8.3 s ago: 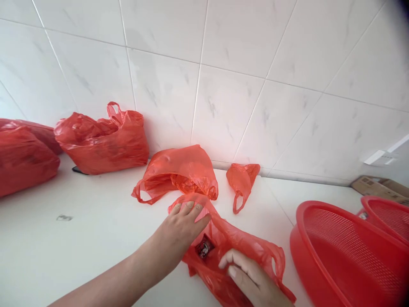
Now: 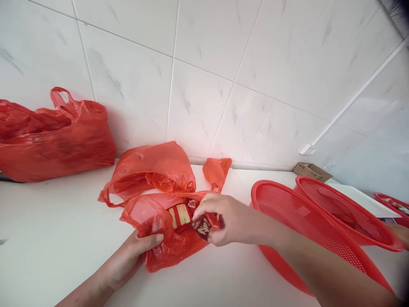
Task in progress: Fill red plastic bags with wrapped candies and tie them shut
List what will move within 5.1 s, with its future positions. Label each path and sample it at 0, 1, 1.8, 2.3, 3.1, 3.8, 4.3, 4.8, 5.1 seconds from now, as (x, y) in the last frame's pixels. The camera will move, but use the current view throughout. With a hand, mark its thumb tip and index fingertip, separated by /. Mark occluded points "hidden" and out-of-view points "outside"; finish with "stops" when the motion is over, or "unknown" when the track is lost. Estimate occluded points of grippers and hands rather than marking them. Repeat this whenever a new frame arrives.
red plastic bag: (171, 229) (178, 229) (181, 227) (213, 210) (181, 222) (193, 227) (196, 227) (197, 226) (198, 235)
dark brown wrapped candy: (206, 225) (184, 225) (184, 225) hidden hidden hidden hidden hidden hidden
left hand: (166, 232)/(174, 220) (166, 229)/(171, 215) (162, 218)/(163, 210) (152, 169)/(150, 165) (130, 245)/(125, 192) (174, 184)/(175, 196) (180, 183)/(180, 186) (186, 187)/(188, 193) (204, 203)/(205, 207)

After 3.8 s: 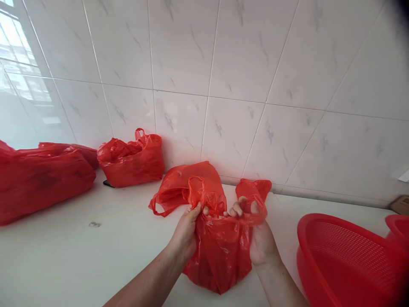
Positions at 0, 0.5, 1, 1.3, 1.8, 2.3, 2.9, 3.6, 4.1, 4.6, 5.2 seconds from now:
red plastic bag: (219, 249) (222, 249) (223, 247) (224, 257) (223, 254) (227, 257) (236, 259) (132, 247) (56, 239) (95, 230) (95, 230)
red plastic bag: (254, 190) (254, 190) (254, 190) (254, 190) (254, 190) (254, 190) (254, 190) (254, 190) (260, 203) (253, 227) (251, 238)
left hand: (204, 201)/(205, 213) (210, 201)/(210, 204) (215, 205)/(217, 213) (232, 227)/(233, 231) (217, 207)/(220, 210) (225, 216)/(225, 214) (221, 285)/(241, 285) unknown
right hand: (250, 201)/(244, 201) (228, 224)/(219, 208) (251, 200)/(233, 197) (224, 210)/(223, 220) (232, 214)/(213, 213) (231, 218)/(224, 208) (239, 217)/(234, 215) (254, 219)/(262, 206) (256, 222)/(262, 212) (261, 258)/(258, 258) (260, 268)/(262, 252)

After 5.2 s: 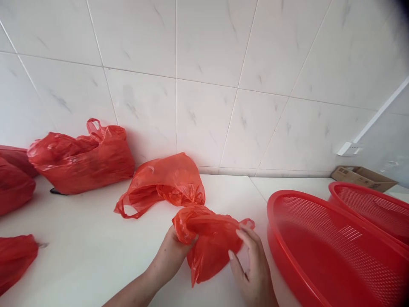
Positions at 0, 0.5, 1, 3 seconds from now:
red plastic bag: (208, 240) (207, 248) (200, 253) (205, 280)
left hand: (201, 229)/(204, 223) (187, 215)/(182, 196) (204, 281)/(217, 257) (158, 280)/(190, 239)
right hand: (236, 251)/(237, 236) (221, 281)/(216, 286) (204, 302)/(196, 295) (223, 250)/(221, 226)

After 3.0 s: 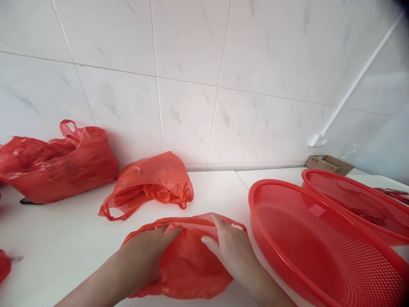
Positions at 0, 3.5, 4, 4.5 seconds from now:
red plastic bag: (185, 258) hidden hidden (178, 254)
handful of red and brown wrapped candies: hidden (293, 233) (277, 237) (278, 226)
right hand: (208, 237)/(207, 217) (305, 250)/(292, 219) (279, 258)/(262, 231) (278, 225)/(271, 225)

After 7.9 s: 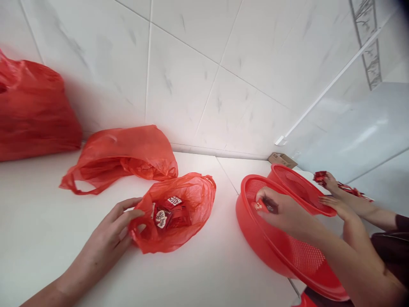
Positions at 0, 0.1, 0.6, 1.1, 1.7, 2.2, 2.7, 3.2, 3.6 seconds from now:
red plastic bag: (176, 213) (175, 213) (171, 211) (181, 181) (181, 188) (178, 193) (166, 217) (169, 193) (161, 204)
small red and dark wrapped candies: (266, 206) (254, 205) (180, 193) hidden hidden hidden hidden hidden hidden
left hand: (140, 226)/(147, 216) (136, 225)/(144, 217) (120, 224)/(132, 219) (133, 116)/(136, 126) (135, 220)/(122, 178) (146, 190)/(146, 191) (156, 204)/(158, 188) (140, 180)/(152, 181) (141, 185)/(149, 187)
right hand: (261, 211)/(264, 211) (250, 210)/(249, 211) (206, 188)/(211, 171) (243, 156)/(236, 161) (206, 189)/(207, 160) (197, 190)/(193, 184) unknown

